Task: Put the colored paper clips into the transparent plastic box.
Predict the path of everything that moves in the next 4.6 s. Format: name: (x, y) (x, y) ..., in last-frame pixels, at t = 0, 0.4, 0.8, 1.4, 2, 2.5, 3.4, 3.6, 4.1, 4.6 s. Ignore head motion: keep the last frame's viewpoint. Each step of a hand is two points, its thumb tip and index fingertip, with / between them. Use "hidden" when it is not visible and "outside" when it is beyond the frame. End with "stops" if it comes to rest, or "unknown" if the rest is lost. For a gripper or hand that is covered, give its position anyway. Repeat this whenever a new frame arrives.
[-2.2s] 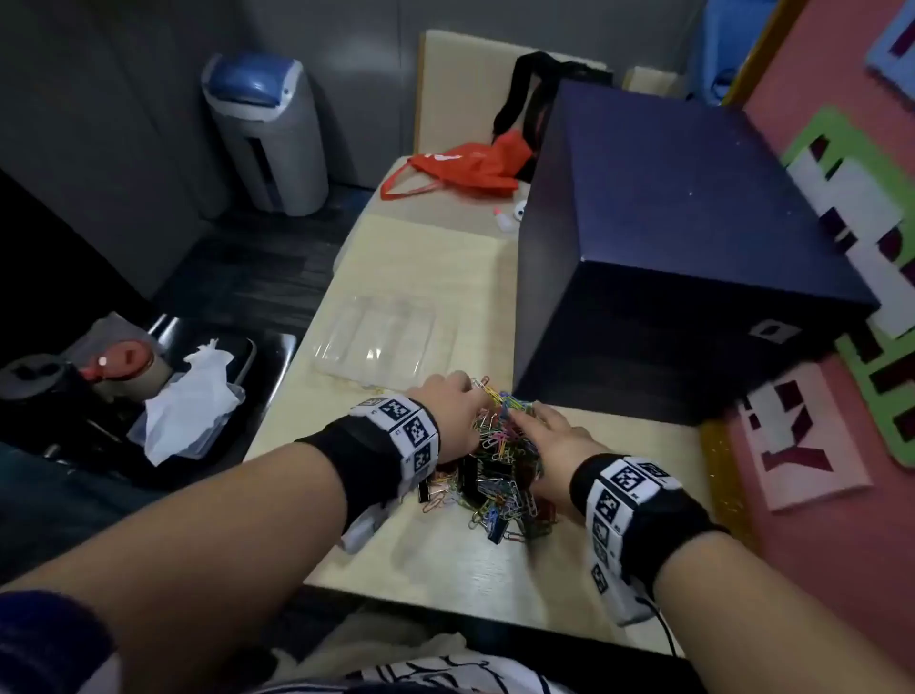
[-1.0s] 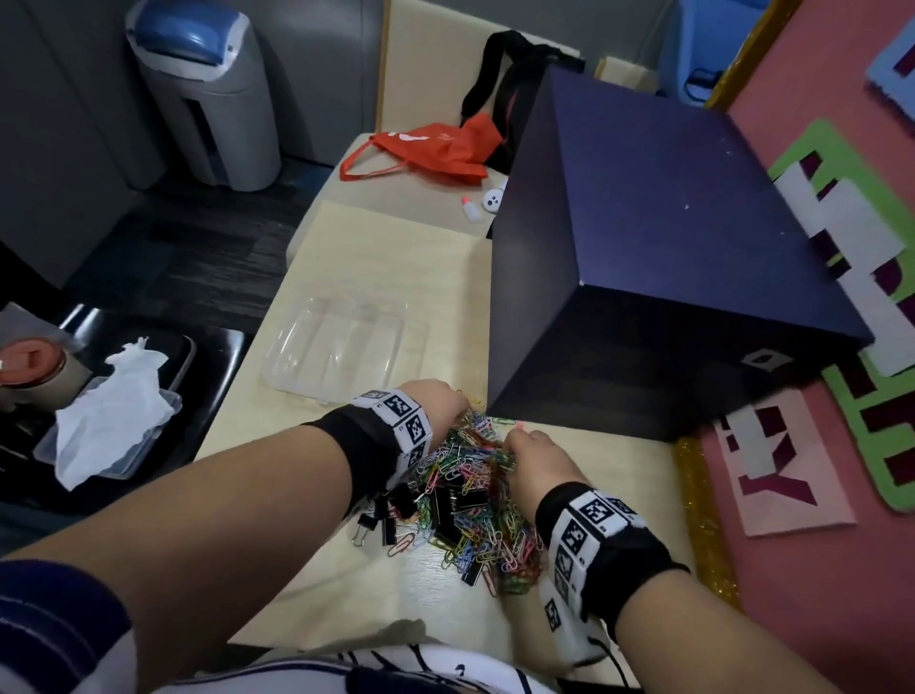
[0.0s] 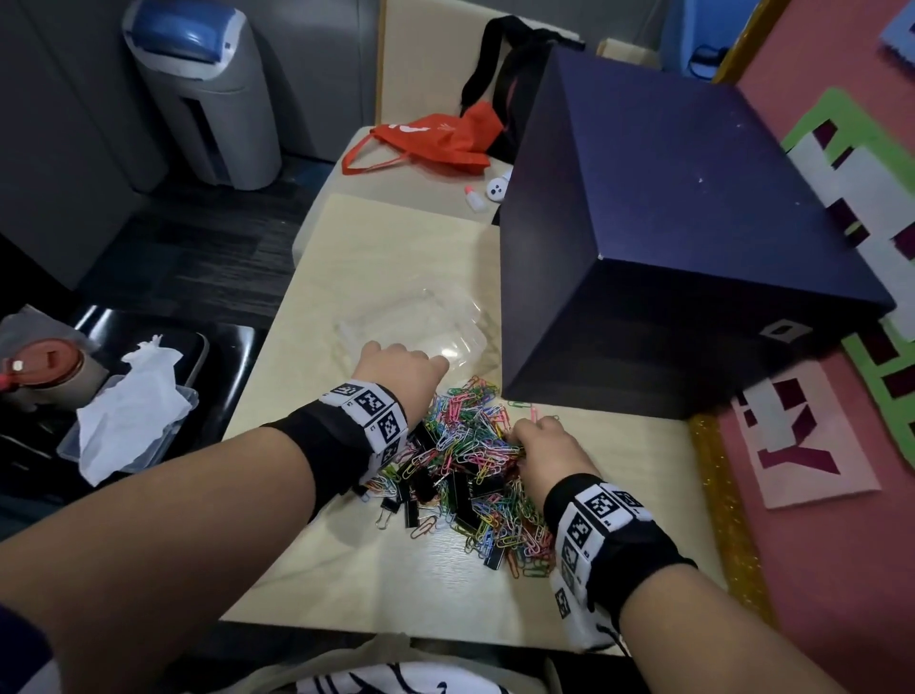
bunch of colored paper clips: (472, 465) (472, 465) (508, 475) (455, 467) (455, 467) (455, 467) (500, 488) (496, 476) (536, 453) (547, 446)
left hand: (409, 388)/(430, 373) (453, 409)/(479, 391) (454, 408)/(471, 401) (435, 333)/(443, 328) (407, 373)/(410, 375) (400, 370)/(406, 378) (467, 436)/(492, 422) (466, 439)/(480, 426) (520, 468)/(510, 433) (504, 427)/(509, 428)
right hand: (539, 461)/(510, 436) (566, 449)/(563, 433) (539, 472)/(530, 458) (537, 446)/(528, 430) (429, 336)/(434, 326) (494, 424)/(450, 398) (524, 554)/(539, 434) (510, 506)/(522, 441) (572, 469)/(553, 445) (573, 451)/(564, 432)

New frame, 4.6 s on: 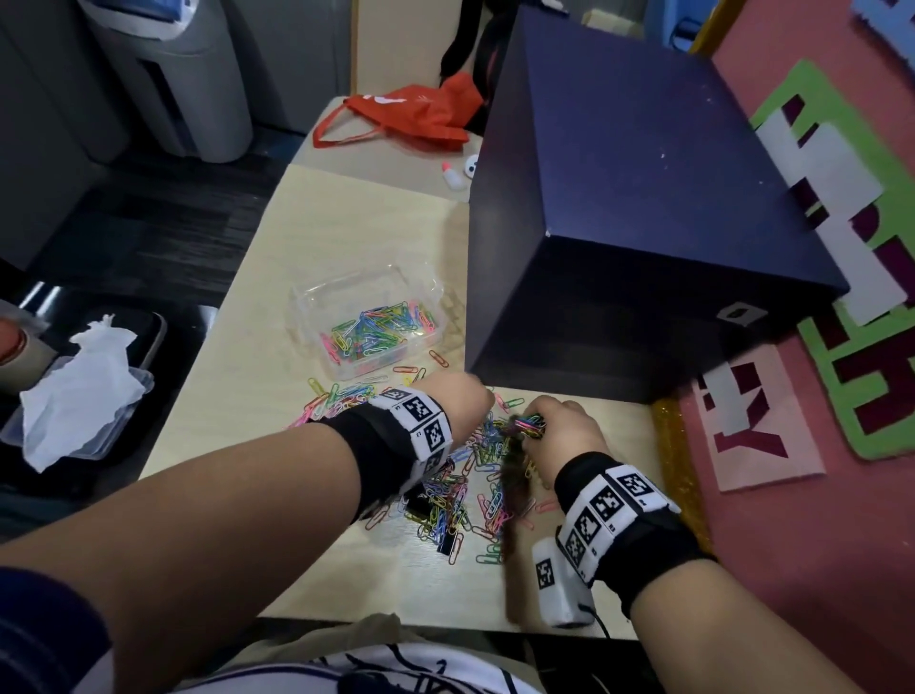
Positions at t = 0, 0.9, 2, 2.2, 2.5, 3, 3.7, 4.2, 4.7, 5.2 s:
bunch of colored paper clips: (508, 429) (382, 320) (457, 483) (489, 464) (492, 463) (490, 456) (451, 397) (382, 318) (404, 448) (404, 448)
left hand: (462, 411)/(468, 412) (352, 310)/(368, 303) (465, 456)/(467, 420) (444, 531)/(467, 427) (451, 508)/(464, 431) (465, 438)/(474, 428) (439, 365)/(429, 356) (353, 310)/(361, 292) (382, 348)/(397, 342) (412, 429)/(430, 405)
right hand: (532, 435)/(524, 415) (385, 320)/(408, 290) (503, 444)/(486, 420) (501, 503)/(542, 424) (488, 508)/(531, 428) (513, 471)/(503, 443) (452, 407)/(460, 390) (398, 312)/(412, 281) (455, 420)/(417, 377) (520, 434)/(498, 413)

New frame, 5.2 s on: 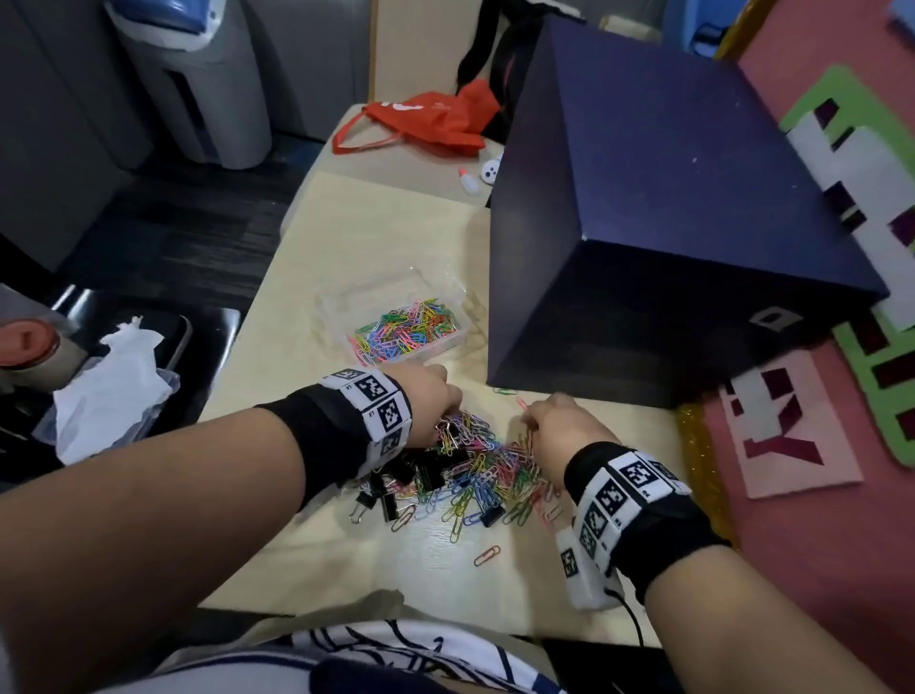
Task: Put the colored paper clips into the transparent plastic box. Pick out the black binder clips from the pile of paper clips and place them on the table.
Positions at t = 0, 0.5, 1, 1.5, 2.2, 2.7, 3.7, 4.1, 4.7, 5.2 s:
black binder clip: (492, 517) (492, 517) (504, 486) (597, 434) (625, 423) stops
black binder clip: hidden hidden hidden hidden hidden (553, 412) (603, 428) stops
bunch of colored paper clips: (479, 465) (495, 475) (485, 482) (533, 487) (533, 487) (533, 487) (508, 457) (497, 424) (414, 318) (431, 439)
left hand: (437, 432)/(454, 408) (450, 447)/(475, 409) (468, 433)/(481, 406) (462, 473)/(486, 455) (492, 415)/(516, 394) (532, 425)/(543, 382) (482, 438)/(482, 435) (484, 397)/(482, 384) (385, 326)/(385, 315) (407, 353)/(420, 353)
right hand: (545, 438)/(522, 417) (555, 465)/(529, 440) (494, 503)/(505, 470) (590, 428)/(606, 423) (546, 455)/(528, 441) (559, 417)/(555, 425) (520, 467)/(514, 448) (529, 432)/(522, 414) (423, 324)/(434, 316) (477, 399)/(452, 382)

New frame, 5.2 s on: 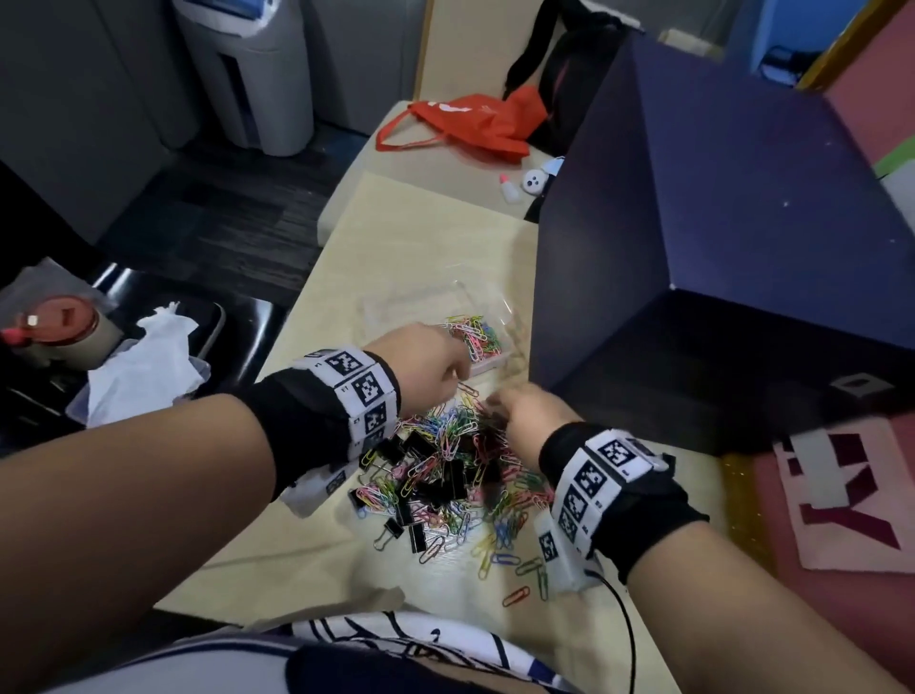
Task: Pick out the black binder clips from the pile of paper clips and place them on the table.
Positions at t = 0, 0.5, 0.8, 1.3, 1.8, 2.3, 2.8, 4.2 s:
black binder clip: hidden hidden hidden (535, 507) (537, 484) (633, 504) (696, 535) (696, 535)
bunch of colored paper clips: (465, 465) (509, 498) (508, 512) (599, 557) stops
left hand: (451, 376)/(463, 375) (476, 485)/(487, 445) (487, 493)/(501, 445) (485, 473)/(498, 425) (488, 453)/(505, 410) (551, 488)/(595, 426) (512, 486)/(529, 471) (547, 505)/(566, 487)
right hand: (517, 428)/(489, 406) (563, 498)/(551, 460) (537, 517)/(515, 453) (550, 533)/(516, 459) (530, 495)/(508, 461) (598, 455)/(592, 464) (604, 515)/(577, 482) (657, 489)/(648, 432)

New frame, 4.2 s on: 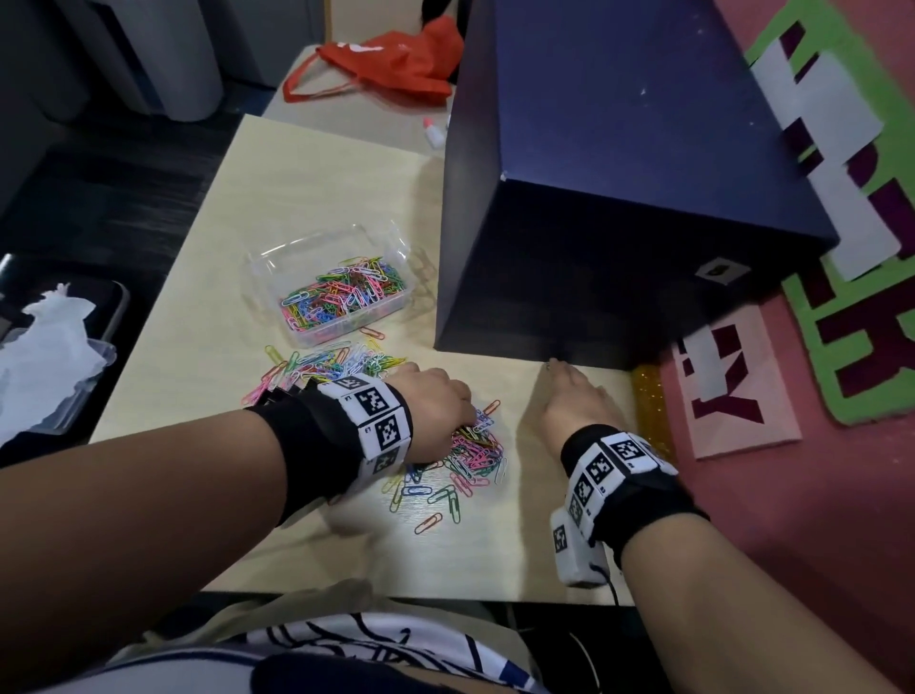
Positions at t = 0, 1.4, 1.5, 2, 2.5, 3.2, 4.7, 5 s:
small black binder clip: hidden (427, 405) (439, 402) (510, 416) (525, 408) (545, 398) stops
black binder clip: hidden (369, 423) (370, 424) (407, 395) (502, 396) stops
bunch of colored paper clips: (469, 455) (469, 455) (469, 455) (469, 455) (469, 455) (427, 431) (347, 326) (391, 447)
left hand: (452, 434)/(476, 415) (366, 439)/(368, 394) (367, 437)/(368, 397) (418, 421)/(393, 384) (444, 421)/(461, 371) (397, 416)/(411, 407) (323, 356)/(338, 347) (316, 367)/(328, 369)
right hand: (563, 405)/(557, 354) (416, 407)/(412, 392) (420, 405)/(424, 392) (513, 388)/(510, 391) (528, 398)/(531, 389) (466, 438)/(453, 417) (357, 323)/(360, 310) (399, 341)/(388, 350)

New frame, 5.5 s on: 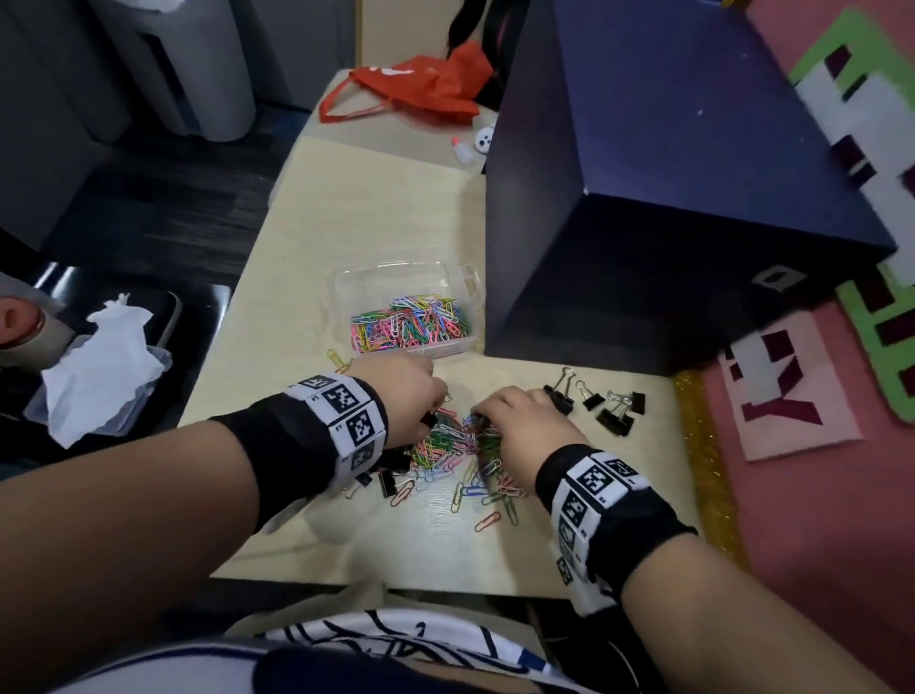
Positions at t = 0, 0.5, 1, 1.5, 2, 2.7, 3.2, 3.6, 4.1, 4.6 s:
black binder clip: (429, 419) (455, 418) (547, 388) (561, 377) stops
bunch of colored paper clips: (452, 444) (452, 444) (452, 444) (479, 441) (483, 409) (423, 312) (458, 387) (485, 445) (501, 460) (486, 449)
left hand: (427, 424)/(431, 400) (456, 428)/(464, 408) (479, 420)/(500, 400) (438, 436)/(459, 414) (459, 405)/(463, 388) (403, 317)/(406, 297) (423, 351)/(428, 336) (416, 477)/(437, 431) (455, 526)/(480, 426) (462, 435)/(462, 426)
right hand: (519, 441)/(471, 403) (509, 420)/(499, 398) (574, 377)/(569, 368) (485, 472)/(496, 422) (525, 422)/(507, 412) (446, 317)/(447, 299) (456, 425)/(427, 388) (523, 417)/(493, 385) (523, 512)/(546, 430) (497, 454)/(498, 427)

